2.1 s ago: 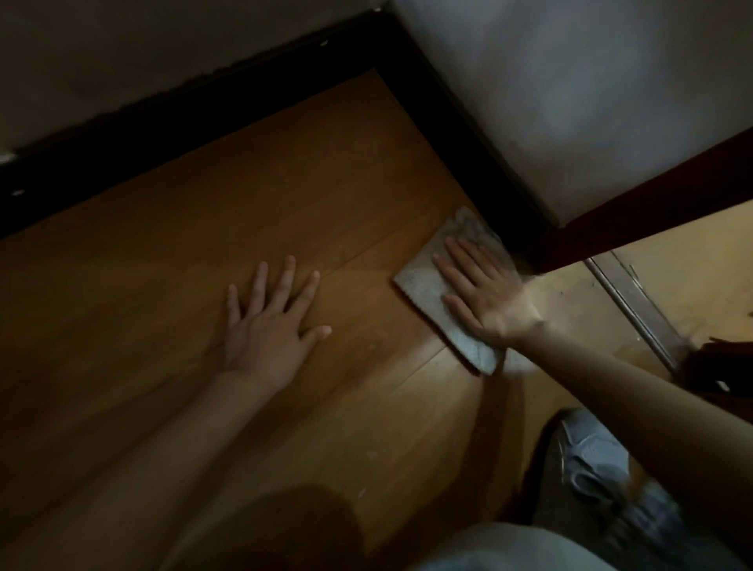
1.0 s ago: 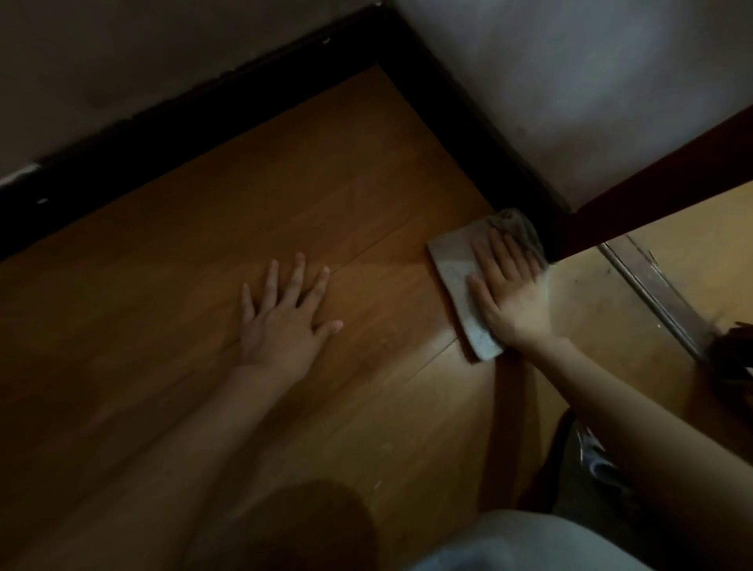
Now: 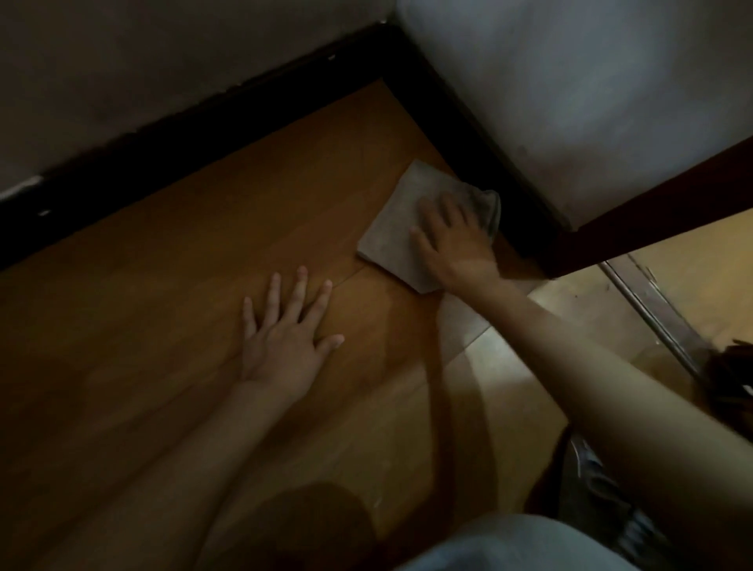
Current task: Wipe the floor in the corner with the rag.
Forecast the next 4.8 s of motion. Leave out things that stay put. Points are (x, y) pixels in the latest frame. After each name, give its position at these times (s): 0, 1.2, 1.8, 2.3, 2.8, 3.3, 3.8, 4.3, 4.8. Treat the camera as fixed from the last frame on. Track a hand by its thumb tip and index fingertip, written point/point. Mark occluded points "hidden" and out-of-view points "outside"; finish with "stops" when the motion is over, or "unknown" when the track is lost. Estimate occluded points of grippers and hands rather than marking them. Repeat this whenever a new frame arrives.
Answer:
gray cleaning rag: (424, 226) (470, 265) (468, 260) (457, 247) (423, 199) (412, 185) (389, 155) (373, 134) (369, 130)
right hand: (413, 229)/(423, 200) (456, 303)/(466, 261) (454, 298)/(463, 255) (443, 284)/(453, 244) (410, 240)/(418, 197) (404, 229)/(411, 182) (382, 198)/(390, 153) (368, 178)/(376, 136) (370, 169)/(372, 131)

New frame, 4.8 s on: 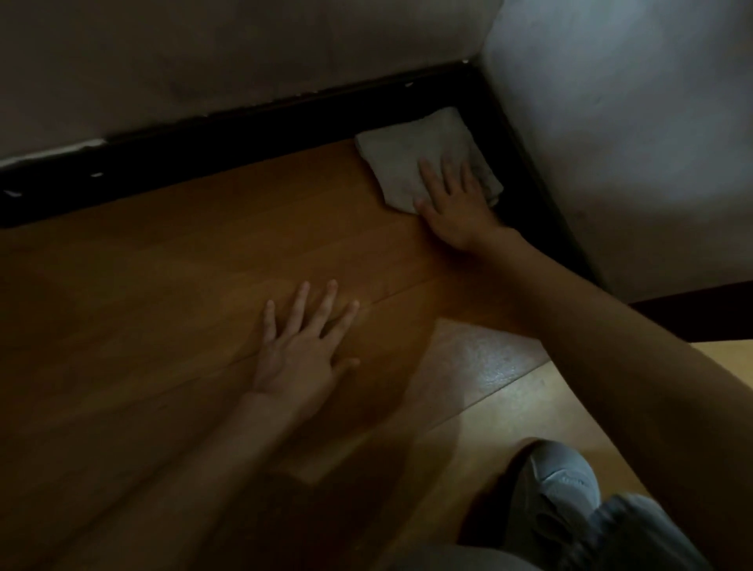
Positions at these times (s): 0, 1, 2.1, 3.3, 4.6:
gray cleaning rag: (427, 160) (428, 179) (428, 149) (396, 157) (360, 157)
right hand: (419, 198)/(429, 161) (415, 216)/(427, 178) (413, 181)/(426, 147) (383, 192)/(393, 156) (358, 196)/(358, 158)

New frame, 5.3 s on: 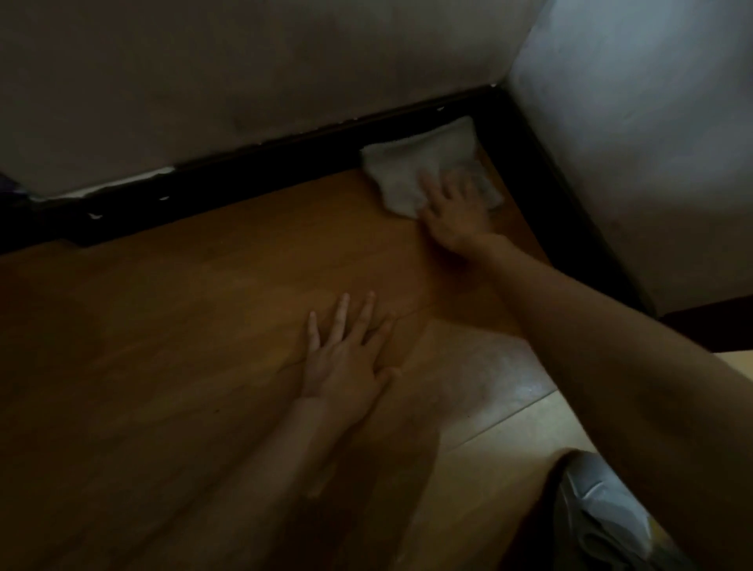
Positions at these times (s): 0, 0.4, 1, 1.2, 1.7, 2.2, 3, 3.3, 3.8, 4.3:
gray cleaning rag: (429, 170) (319, 204) (374, 180) (371, 182) (361, 186) (279, 226) (233, 248) (135, 273) (137, 271) (158, 262)
left hand: (399, 361)/(393, 304) (334, 380)/(323, 319) (304, 410)/(291, 356) (302, 415)/(287, 361) (308, 415)/(296, 354) (302, 410)/(286, 358) (302, 401)/(290, 340) stops
right hand: (419, 201)/(424, 168) (331, 232)/(322, 203) (371, 212)/(374, 182) (358, 215)/(363, 175) (359, 220)/(357, 184) (312, 239)/(280, 218) (272, 272)/(241, 248) (183, 285)/(139, 264) (187, 286)/(148, 266) (211, 276)/(167, 257)

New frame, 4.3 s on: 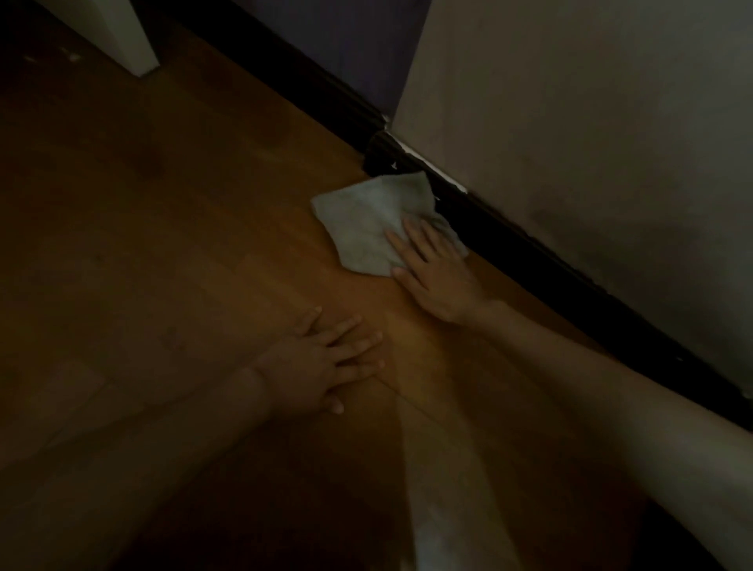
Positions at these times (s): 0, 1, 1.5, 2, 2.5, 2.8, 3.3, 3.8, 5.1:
gray cleaning rag: (386, 224) (394, 229) (421, 245) (462, 271) (468, 276) (392, 237) (324, 205) (297, 140) (290, 160)
left hand: (346, 404)/(386, 358) (347, 401)/(388, 358) (347, 405)/(386, 360) (340, 403)/(379, 357) (341, 404)/(382, 357) (321, 379)/(347, 321) (219, 285)/(221, 218) (216, 249)/(226, 192) (217, 243)/(226, 192)
right hand: (398, 265)/(392, 226) (403, 269)/(399, 235) (428, 280)/(429, 245) (464, 305)/(468, 272) (469, 314)/(471, 288) (399, 275)/(394, 241) (333, 248)/(325, 212) (279, 170)/(298, 149) (277, 186)/(291, 161)

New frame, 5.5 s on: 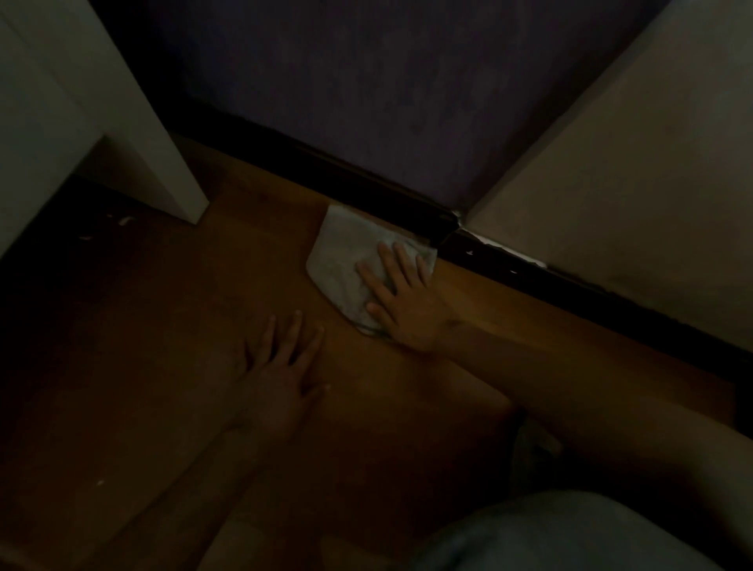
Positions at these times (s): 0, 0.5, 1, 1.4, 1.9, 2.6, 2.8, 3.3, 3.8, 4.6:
gray cleaning rag: (368, 268) (360, 248) (364, 263) (358, 258) (336, 240) (353, 250) (306, 231) (301, 230) (307, 231) (277, 213)
left hand: (331, 383)/(320, 333) (331, 375)/(320, 321) (330, 380)/(318, 328) (330, 379)/(320, 326) (329, 379)/(319, 324) (331, 379)/(319, 326) (332, 377)/(319, 327) (331, 377)/(321, 323) (330, 378)/(319, 326) (318, 378)/(304, 324)
right hand: (370, 301)/(362, 263) (358, 274)/(357, 240) (363, 295)/(359, 252) (357, 283)/(355, 245) (338, 260)/(330, 228) (361, 272)/(352, 239) (312, 250)/(301, 216) (316, 250)/(303, 216) (326, 255)/(312, 221) (287, 235)/(275, 202)

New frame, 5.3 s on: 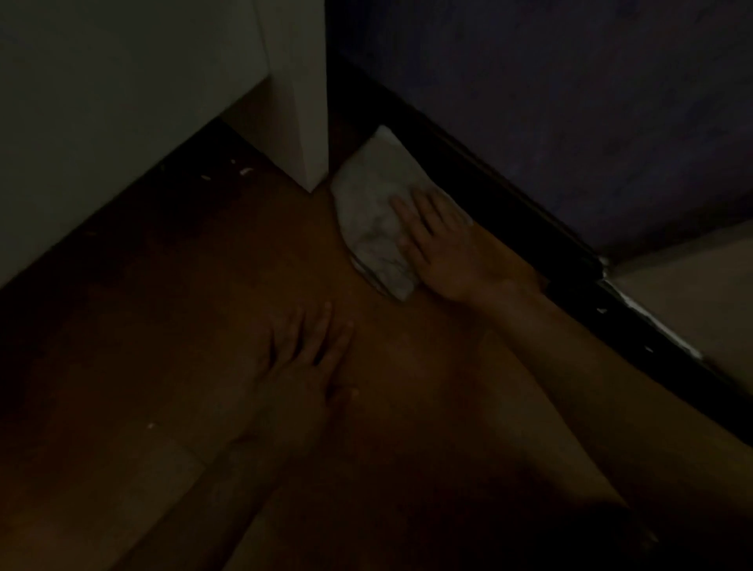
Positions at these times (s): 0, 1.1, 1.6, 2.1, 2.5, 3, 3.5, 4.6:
gray cleaning rag: (394, 212) (379, 194) (474, 281) (417, 225) (434, 241) (468, 280) (476, 262) (482, 316)
right hand: (400, 235)/(398, 194) (379, 211)/(377, 174) (474, 298)/(475, 264) (422, 251)/(422, 214) (430, 260)/(436, 223) (459, 304)/(472, 267) (466, 297)/(472, 258) (478, 356)/(485, 301)

